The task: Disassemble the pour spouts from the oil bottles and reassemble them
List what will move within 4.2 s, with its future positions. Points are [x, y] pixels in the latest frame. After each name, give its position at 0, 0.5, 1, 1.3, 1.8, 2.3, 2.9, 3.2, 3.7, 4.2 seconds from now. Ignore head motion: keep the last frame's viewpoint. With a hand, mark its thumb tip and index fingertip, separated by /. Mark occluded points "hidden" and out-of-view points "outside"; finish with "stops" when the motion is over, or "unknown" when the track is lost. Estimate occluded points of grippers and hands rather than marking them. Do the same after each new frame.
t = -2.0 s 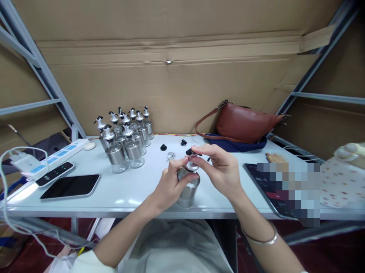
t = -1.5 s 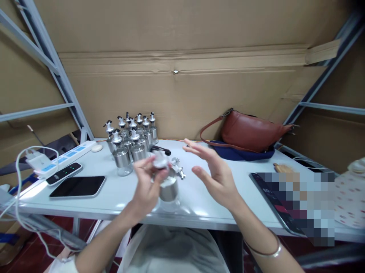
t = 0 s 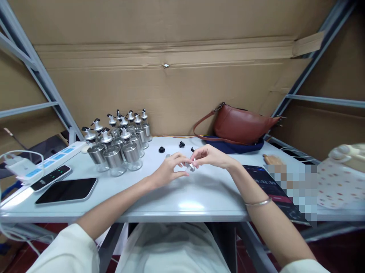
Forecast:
silver pour spout body: [191, 165] [182, 161] [184, 161] [184, 159] [185, 163] [189, 164] [183, 162] [191, 148] [200, 135] [178, 153]
black ribbed stopper: [181, 144] [181, 144] [181, 144] [181, 144] [181, 144] [181, 144] [181, 144] [181, 144] [186, 140] [171, 154]
left hand: [190, 174]/[193, 165] [184, 171]/[181, 163] [184, 171]/[184, 161] [183, 170]/[183, 160] [183, 173]/[186, 162] [185, 177]/[189, 166] [183, 165]/[183, 158] [178, 145]/[180, 144] [187, 146]/[184, 138] [174, 160]/[167, 153]
right hand: [191, 165]/[191, 164] [210, 162]/[207, 161] [191, 153]/[187, 152] [190, 156]/[189, 153] [190, 159]/[194, 158] [194, 162]/[187, 161] [187, 160]/[186, 157] [192, 148]/[194, 148] [201, 138]/[204, 137] [180, 156]/[179, 154]

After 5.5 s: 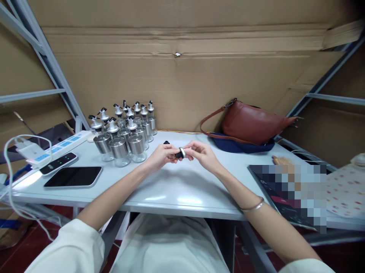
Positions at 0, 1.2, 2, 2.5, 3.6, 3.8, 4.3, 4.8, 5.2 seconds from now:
silver pour spout body: [183, 152] [186, 151] [189, 147] [186, 145] [195, 143] [195, 146] [194, 151] [192, 153] [194, 154]
black ribbed stopper: [179, 154] [183, 151] [189, 148] [194, 148] [198, 148] [197, 152] [195, 160] hidden hidden
left hand: [182, 152]/[177, 156] [183, 154]/[180, 151] [185, 140]/[180, 140] [155, 115]/[151, 113] [192, 165]/[192, 137] [192, 167]/[193, 144] [190, 164]/[187, 158] [197, 167]/[186, 156] [195, 155]/[187, 143]
right hand: [184, 150]/[184, 153] [185, 151]/[183, 149] [187, 150]/[187, 147] [188, 152]/[185, 147] [198, 152]/[189, 145] [197, 160]/[188, 146] [199, 162]/[187, 155] [202, 147]/[197, 148] [199, 149]/[201, 148]

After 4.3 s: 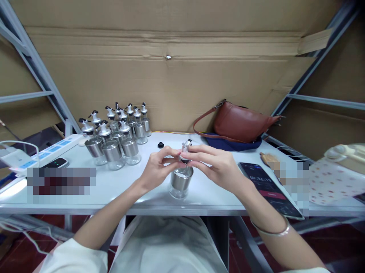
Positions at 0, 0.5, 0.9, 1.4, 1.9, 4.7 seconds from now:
glass oil bottle with steel sleeve: [181, 180] [179, 182] [178, 182] [175, 184] [174, 182] [107, 105]
silver pour spout body: [186, 152] [185, 153] [186, 155] [181, 154] [180, 155] [89, 58]
left hand: [183, 164]/[180, 158] [189, 167]/[179, 156] [187, 156]/[179, 144] [187, 160]/[178, 146] [179, 151]/[169, 136] [81, 32]/[54, 23]
right hand: [191, 162]/[179, 156] [194, 147]/[189, 148] [192, 149]/[195, 148] [194, 149]/[193, 148] [188, 138]/[188, 134] [173, 145]/[166, 145]

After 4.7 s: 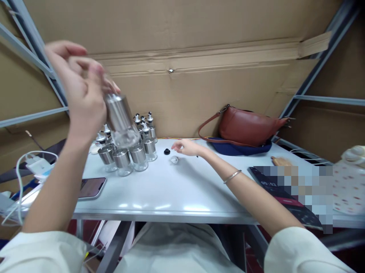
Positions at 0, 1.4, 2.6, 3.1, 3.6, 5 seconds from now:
silver pour spout body: [174, 160] [203, 156] [187, 166] [187, 164] [188, 167] [185, 162]
tiny black spout cap: [211, 163] [211, 163] hidden [190, 156] [192, 158] [182, 154]
left hand: [103, 65]/[83, 60] [201, 154]/[203, 150] [190, 163]/[190, 165] [189, 157]/[185, 163] [192, 161]/[188, 166] [190, 158]/[185, 160]
right hand: [179, 150]/[172, 151] [204, 159]/[204, 157] [197, 156]/[199, 157] [190, 157]/[192, 156] [193, 161]/[197, 159] [189, 153]/[192, 153]

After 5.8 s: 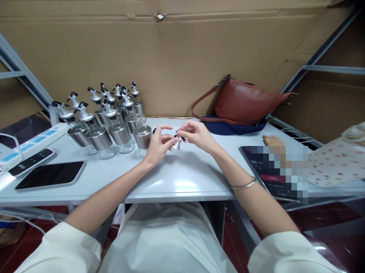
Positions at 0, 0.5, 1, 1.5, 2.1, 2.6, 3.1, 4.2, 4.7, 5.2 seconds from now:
silver pour spout body: [177, 143] [176, 143] [174, 142] [175, 141] [173, 139] [171, 139] [176, 140] [187, 143] stops
black spout lever: [180, 136] [177, 136] [177, 135] [176, 132] [173, 131] [172, 131] [178, 135] [188, 135] [187, 133] [186, 131]
left hand: [180, 139]/[171, 131] [180, 139]/[173, 132] [178, 137]/[174, 133] [178, 137]/[173, 131] [175, 133]/[172, 130] [173, 132]/[170, 131] [177, 133]/[174, 133] [189, 136]/[185, 133] [186, 135]/[182, 129] [185, 135]/[181, 127]
right hand: [175, 134]/[182, 134] [176, 130]/[183, 133] [175, 141]/[179, 137] [176, 130]/[180, 133] [176, 131]/[176, 133] [175, 136]/[171, 134] [176, 145]/[176, 140] [194, 140]/[188, 139] stops

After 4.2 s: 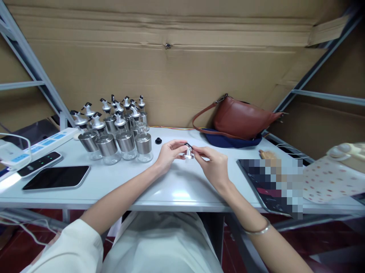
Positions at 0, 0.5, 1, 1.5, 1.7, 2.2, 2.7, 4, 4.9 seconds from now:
silver pour spout body: [188, 153] [187, 153] [186, 153] [186, 153] [186, 153] [190, 153] [201, 156] [187, 166] [189, 149]
black ribbed stopper: [158, 140] [158, 140] [158, 140] [158, 140] [158, 140] [158, 140] hidden [181, 165] [182, 148]
black spout lever: [189, 146] [189, 144] [188, 143] [187, 145] [187, 144] [191, 150] [203, 150] [198, 162] [201, 146]
left hand: [190, 147]/[187, 144] [188, 146]/[184, 140] [187, 146]/[184, 138] [188, 147]/[186, 143] [187, 146]/[184, 143] [193, 151]/[188, 151] [164, 141]/[167, 141] [183, 170]/[180, 167] [149, 134]/[142, 119]
right hand: [195, 151]/[189, 149] [196, 152]/[189, 151] [195, 150]/[189, 150] [194, 152]/[189, 153] [185, 158]/[188, 144] [188, 158]/[191, 150] [198, 160]/[200, 151] [187, 165]/[188, 167] [189, 148]/[188, 149]

